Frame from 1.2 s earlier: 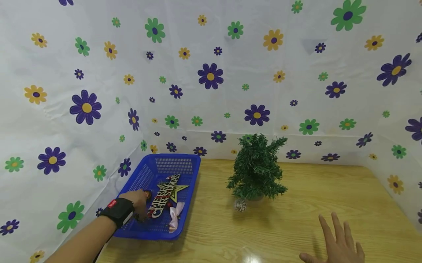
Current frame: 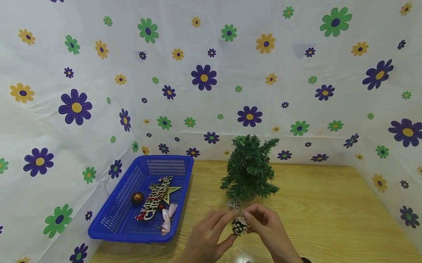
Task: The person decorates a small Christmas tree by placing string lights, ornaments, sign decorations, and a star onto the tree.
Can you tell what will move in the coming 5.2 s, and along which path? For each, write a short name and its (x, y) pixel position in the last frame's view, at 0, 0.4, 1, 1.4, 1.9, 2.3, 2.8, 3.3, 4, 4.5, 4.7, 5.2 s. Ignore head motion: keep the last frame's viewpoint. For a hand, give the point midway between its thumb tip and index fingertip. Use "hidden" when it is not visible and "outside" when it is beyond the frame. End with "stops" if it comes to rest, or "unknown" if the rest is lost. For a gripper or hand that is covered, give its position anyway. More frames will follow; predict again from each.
white-tipped pine cone ornament: (239, 226) (244, 231) (253, 232) (254, 230) (261, 227) (266, 212) (270, 203) (270, 201) (262, 205) (259, 203) stops
left hand: (230, 217) (233, 214) (245, 217) (245, 213) (253, 208) (253, 193) (255, 184) (255, 183) (250, 190) (245, 193) (233, 193) unknown
right hand: (236, 206) (236, 213) (245, 216) (247, 214) (254, 211) (260, 197) (262, 186) (261, 186) (254, 192) (261, 190) (267, 192) (283, 205)

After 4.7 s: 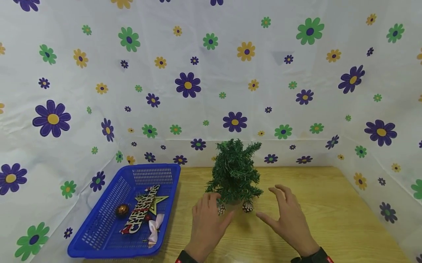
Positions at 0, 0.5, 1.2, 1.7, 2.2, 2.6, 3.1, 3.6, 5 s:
gold ball ornament: (122, 211) (122, 211) hidden hidden hidden (163, 185) (217, 219) (219, 229) (229, 238)
right hand: (253, 196) (269, 208) (269, 215) (275, 218) (275, 219) (265, 212) (222, 200) (222, 208) (222, 212)

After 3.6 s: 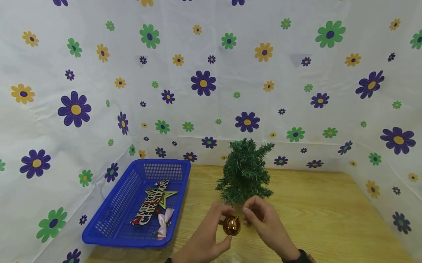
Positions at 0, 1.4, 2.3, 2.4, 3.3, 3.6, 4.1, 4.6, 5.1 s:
gold ball ornament: (231, 225) (241, 235) (231, 207) (227, 201) (227, 180) (225, 184) stops
left hand: (228, 217) (234, 211) (221, 193) (219, 186) (219, 164) (219, 167) (218, 167) (210, 174) (209, 216)
right hand: (234, 205) (233, 209) (227, 193) (225, 186) (225, 162) (224, 164) (224, 166) (230, 174) (262, 211)

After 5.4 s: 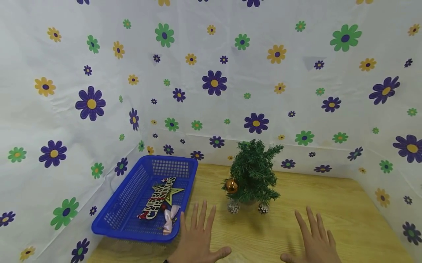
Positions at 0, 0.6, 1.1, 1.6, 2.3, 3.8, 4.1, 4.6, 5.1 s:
small red ball ornament: hidden hidden hidden (174, 181) (234, 206) hidden (244, 235) (242, 236) (250, 230)

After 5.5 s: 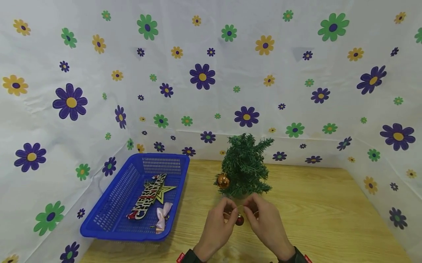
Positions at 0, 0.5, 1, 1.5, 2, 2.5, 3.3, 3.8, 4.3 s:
small red ball ornament: (239, 219) (233, 194) (221, 148) (224, 148) (223, 151) stops
left hand: (230, 203) (225, 179) (216, 137) (222, 139) (220, 141) (206, 146) (205, 211) (176, 192) (161, 200)
right hand: (235, 202) (233, 180) (223, 138) (223, 136) (223, 142) (244, 149) (258, 210) (259, 214) (259, 218)

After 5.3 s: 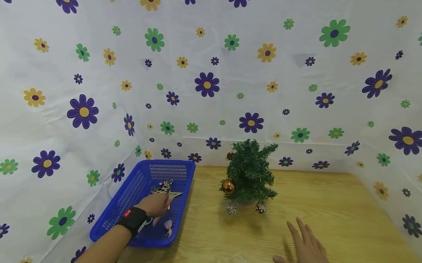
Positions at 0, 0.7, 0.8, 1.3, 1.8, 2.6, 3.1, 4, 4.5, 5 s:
pink ribbon bow: (158, 218) (197, 198) (212, 205) (229, 214) (245, 213) (255, 187) (255, 178) (254, 171) stops
left hand: (165, 200) (191, 186) (202, 189) (222, 205) (232, 206) (243, 178) (243, 169) (241, 164) (245, 166) (245, 162)
right hand: (270, 230) (238, 217) (230, 212) (225, 207) (233, 205) (249, 178) (249, 169) (250, 163) (254, 165) (252, 159)

